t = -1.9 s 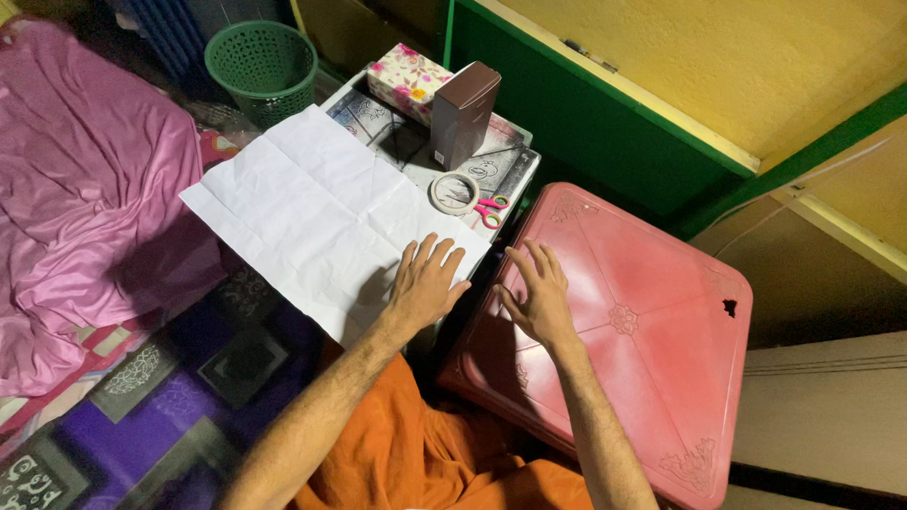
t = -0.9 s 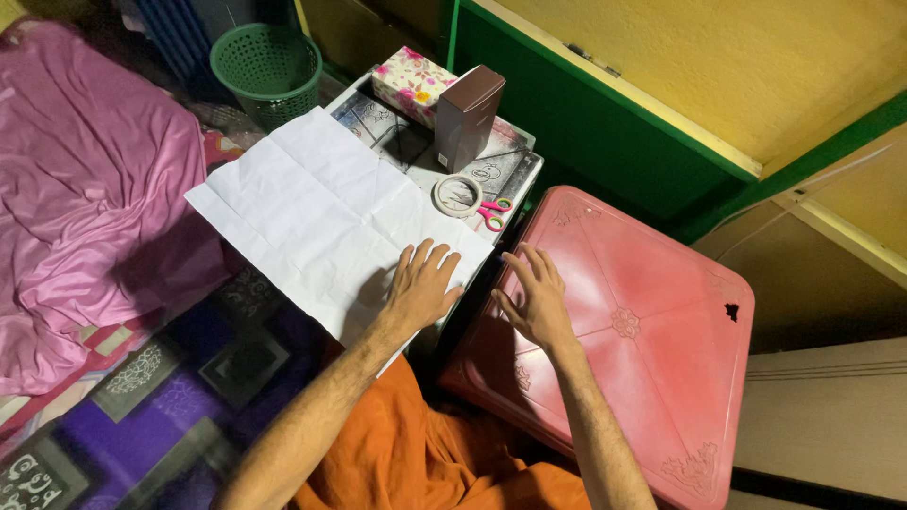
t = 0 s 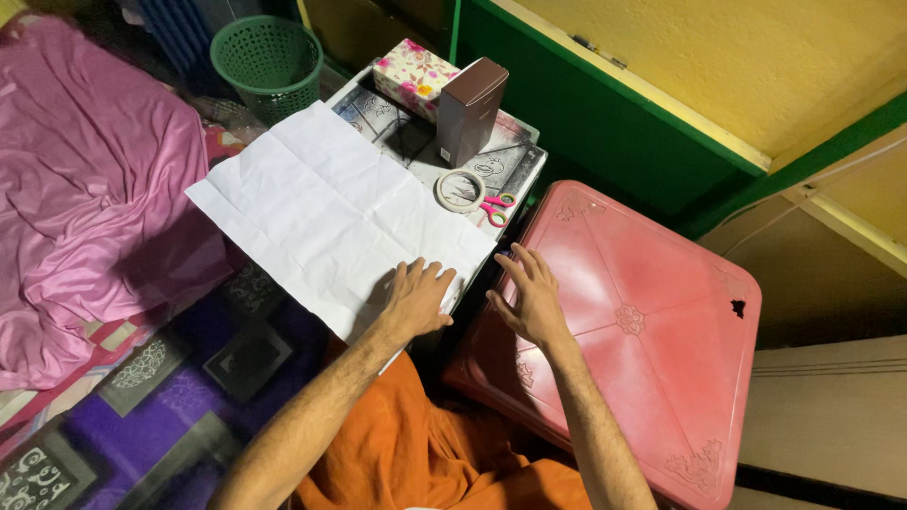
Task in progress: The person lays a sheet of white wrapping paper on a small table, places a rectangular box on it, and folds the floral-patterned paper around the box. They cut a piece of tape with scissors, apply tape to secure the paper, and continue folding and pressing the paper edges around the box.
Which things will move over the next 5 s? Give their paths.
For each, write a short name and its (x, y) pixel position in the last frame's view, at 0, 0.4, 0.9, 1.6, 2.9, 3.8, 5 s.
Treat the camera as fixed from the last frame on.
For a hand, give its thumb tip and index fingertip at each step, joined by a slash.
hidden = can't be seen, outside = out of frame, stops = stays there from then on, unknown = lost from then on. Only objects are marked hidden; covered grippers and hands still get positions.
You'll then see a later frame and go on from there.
white wrapping paper sheet with floral side: (342, 224) (342, 224) (342, 225) (341, 231) (431, 256) (555, 298) (584, 302)
left hand: (448, 322)/(449, 272) (444, 322)/(445, 273) (444, 321)/(441, 284) (441, 302)/(436, 300) (527, 287)/(516, 275) (583, 338)/(589, 289) (602, 355)/(607, 310)
right hand: (490, 295)/(498, 256) (487, 295)/(495, 256) (479, 296)/(487, 258) (468, 301)/(470, 263) (556, 242)/(554, 224) (701, 283)/(697, 270) (649, 322)/(659, 301)

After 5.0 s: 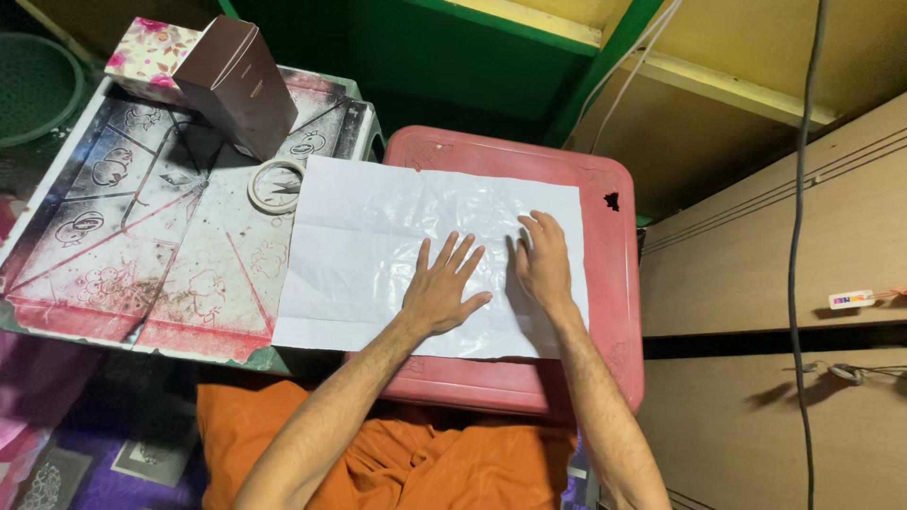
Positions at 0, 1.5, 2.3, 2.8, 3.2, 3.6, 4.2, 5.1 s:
white wrapping paper sheet with floral side: (434, 261) (434, 256) (436, 254) (433, 260) (433, 262) (433, 262) (452, 272) (472, 249)
left hand: (488, 298)/(479, 248) (417, 265)/(408, 225) (414, 263)/(404, 225) (428, 207)/(398, 170) (429, 209)/(408, 170) (432, 208)/(409, 169) (443, 219)/(445, 182) (443, 253)/(427, 213)
right hand: (521, 245)/(522, 219) (477, 254)/(485, 227) (477, 250)/(483, 223) (472, 250)/(471, 219) (473, 251)/(471, 221) (464, 250)/(472, 220) (480, 248)/(486, 217) (482, 265)/(480, 232)

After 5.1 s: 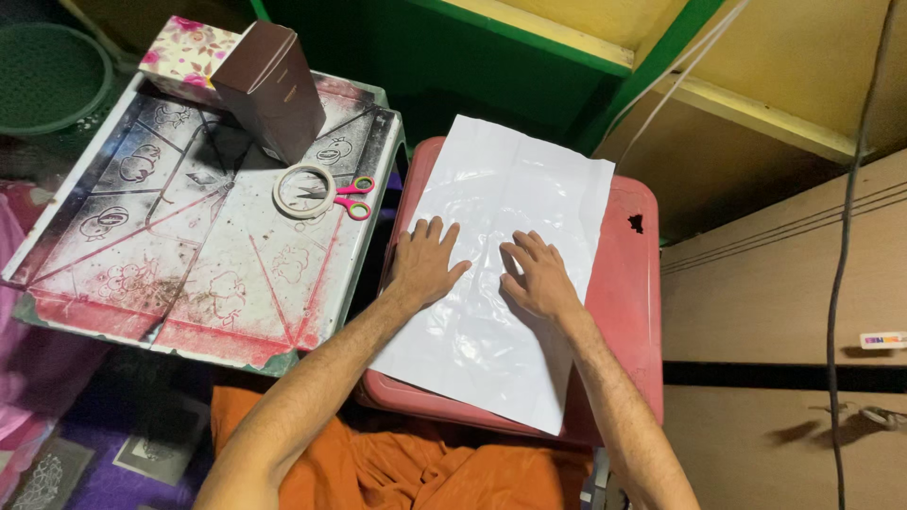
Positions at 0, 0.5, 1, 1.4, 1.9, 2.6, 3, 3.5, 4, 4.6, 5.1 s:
brown rectangular box: (269, 93) (269, 93) (269, 93) (269, 93) (267, 69) (268, 58) (291, 50) (376, 159) (462, 202) (520, 219) (515, 249)
left hand: (467, 266)/(454, 224) (445, 257)/(434, 221) (335, 163)/(313, 127) (268, 117)/(240, 72) (259, 96)/(210, 29) (263, 79)/(206, 12) (280, 67)/outside (383, 137)/(376, 32) (487, 180)/(481, 102) (478, 205)/(447, 164) (482, 246)/(457, 219)
right hand: (506, 279)/(505, 247) (498, 264)/(485, 229) (391, 186)/(369, 144) (321, 121)/(280, 69) (293, 92)/(241, 35) (290, 72)/(239, 9) (317, 67)/outside (421, 160)/(407, 74) (506, 211)/(514, 159) (566, 232)/(569, 239) (554, 261)/(565, 280)

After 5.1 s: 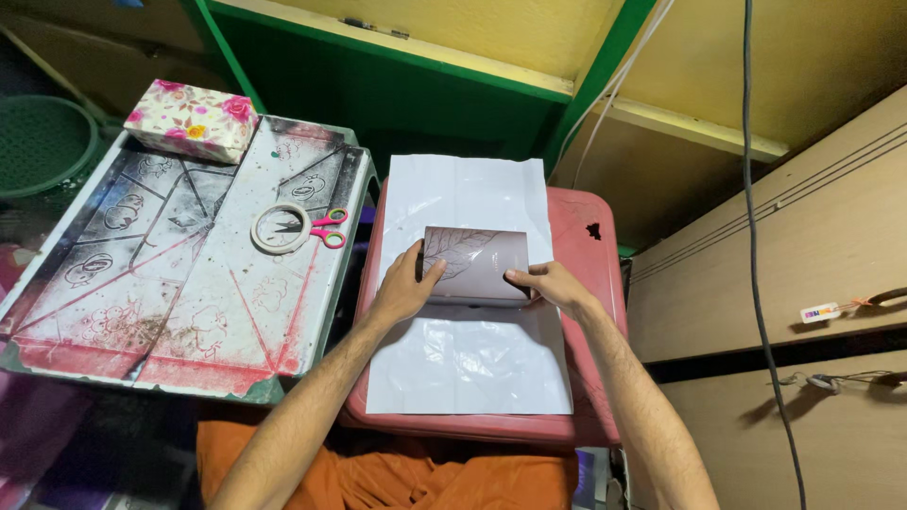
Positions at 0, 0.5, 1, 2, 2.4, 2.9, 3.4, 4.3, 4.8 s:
left hand: (441, 264)/(418, 242) (444, 269)/(421, 249) (443, 268)/(420, 250) (454, 297)/(416, 251) (456, 301)/(424, 242) (461, 309)/(473, 265) (470, 313)/(475, 261) (485, 369)/(481, 347) (481, 415)/(475, 377)
right hand: (509, 272)/(522, 290) (508, 277)/(524, 295) (508, 276)/(521, 276) (495, 303)/(525, 280) (496, 305)/(530, 279) (503, 344)/(520, 315) (471, 410)/(477, 372) (494, 417)/(493, 369) (517, 412)/(509, 386)

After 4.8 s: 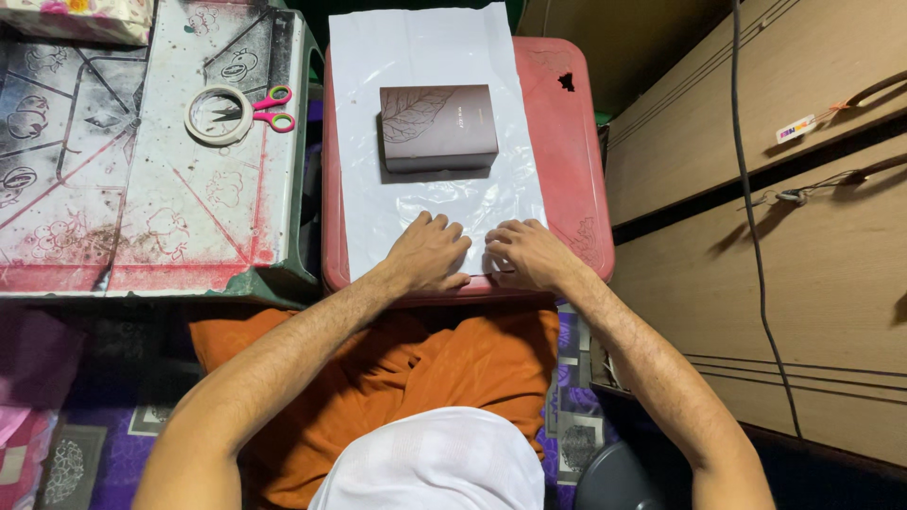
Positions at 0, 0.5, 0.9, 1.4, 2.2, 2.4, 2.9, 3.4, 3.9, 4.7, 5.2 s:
white wrapping paper sheet with floral side: (435, 142) (430, 134) (422, 125) (423, 96) (429, 85) (429, 86) (426, 90) (425, 85) (422, 80) (417, 88) (412, 81)
left hand: (465, 280)/(455, 245) (471, 265)/(456, 254) (450, 139)/(443, 141) (451, 91)/(436, 131) (427, 118)/(430, 87) (419, 114)/(427, 83) (411, 111)/(428, 76) (409, 103)/(429, 82) (446, 96)/(435, 69) (438, 97)/(429, 66) (435, 99)/(431, 78)
right hand: (500, 273)/(490, 250) (497, 262)/(501, 249) (501, 202)/(503, 190) (502, 119)/(505, 107) (484, 71)/(493, 72) (480, 71)/(483, 68) (474, 81)/(474, 74) (469, 73)/(467, 67) (473, 71)/(465, 68) (418, 27)/(406, 1) outside

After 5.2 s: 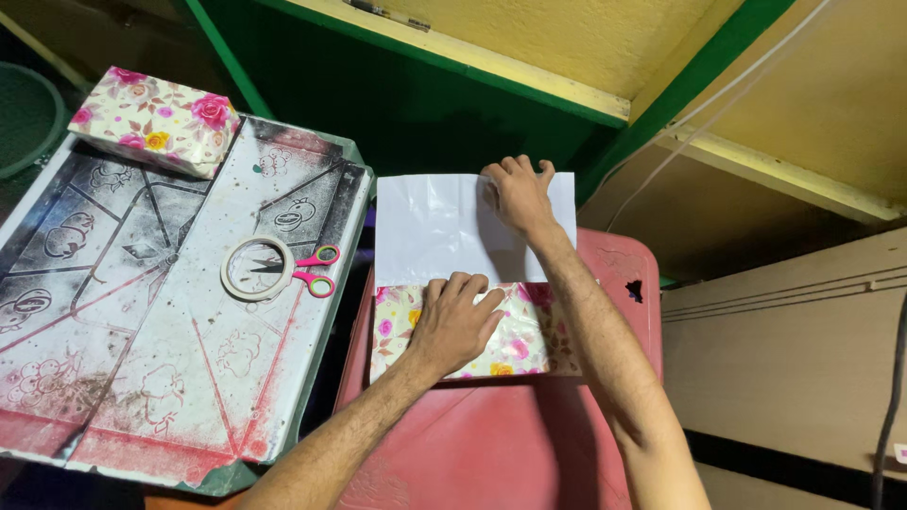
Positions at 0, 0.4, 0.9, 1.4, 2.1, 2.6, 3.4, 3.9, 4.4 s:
white wrapping paper sheet with floral side: (478, 280) (490, 278) (490, 281) (483, 279) (487, 277) (478, 289) (492, 347) (490, 355) (490, 355)
left hand: (499, 318)/(499, 294) (508, 333)/(495, 295) (509, 343)/(491, 294) (510, 350)/(492, 292) (512, 342)/(500, 279) (474, 281)/(449, 249) (453, 500)/(443, 472) (442, 358)/(444, 331) (456, 357)/(431, 316)
right hand: (493, 190)/(486, 178) (517, 197)/(512, 189) (531, 218)/(520, 207) (517, 263)/(507, 252) (508, 312)/(514, 276) (533, 311)/(541, 265) (598, 384)/(592, 364) (558, 406)/(562, 362) (550, 393)/(571, 353)

